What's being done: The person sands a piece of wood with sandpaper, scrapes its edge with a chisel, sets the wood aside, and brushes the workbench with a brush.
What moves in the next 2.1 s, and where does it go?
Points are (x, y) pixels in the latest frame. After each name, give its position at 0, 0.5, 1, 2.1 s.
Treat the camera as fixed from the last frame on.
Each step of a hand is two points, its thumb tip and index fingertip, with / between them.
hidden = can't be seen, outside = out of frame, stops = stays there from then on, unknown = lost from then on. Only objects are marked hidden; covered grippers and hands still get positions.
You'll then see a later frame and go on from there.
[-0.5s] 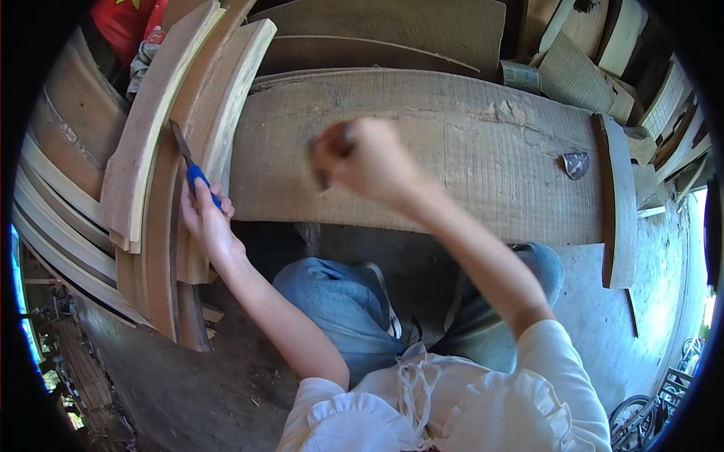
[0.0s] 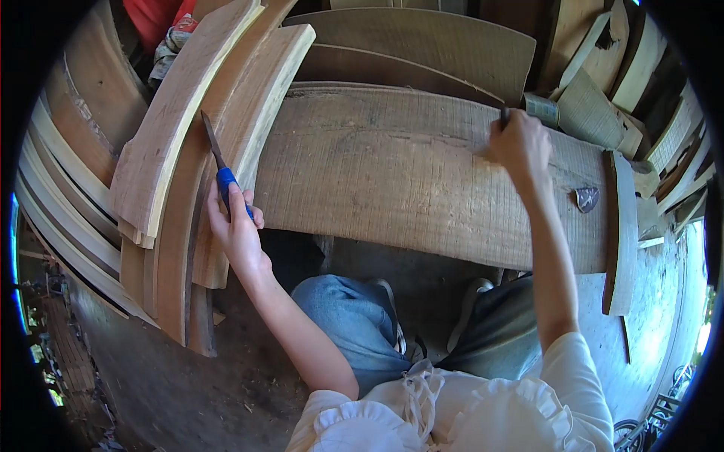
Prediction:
wooden-handled brush: (499, 133) (359, 129) (278, 150) (287, 110)
left hand: (230, 180)/(221, 174) (237, 177)/(223, 175) (239, 174)/(225, 172) (245, 171)/(228, 169)
right hand: (484, 118)/(493, 131) (372, 102)/(380, 109) (284, 132)/(289, 136) (293, 95)/(295, 101)

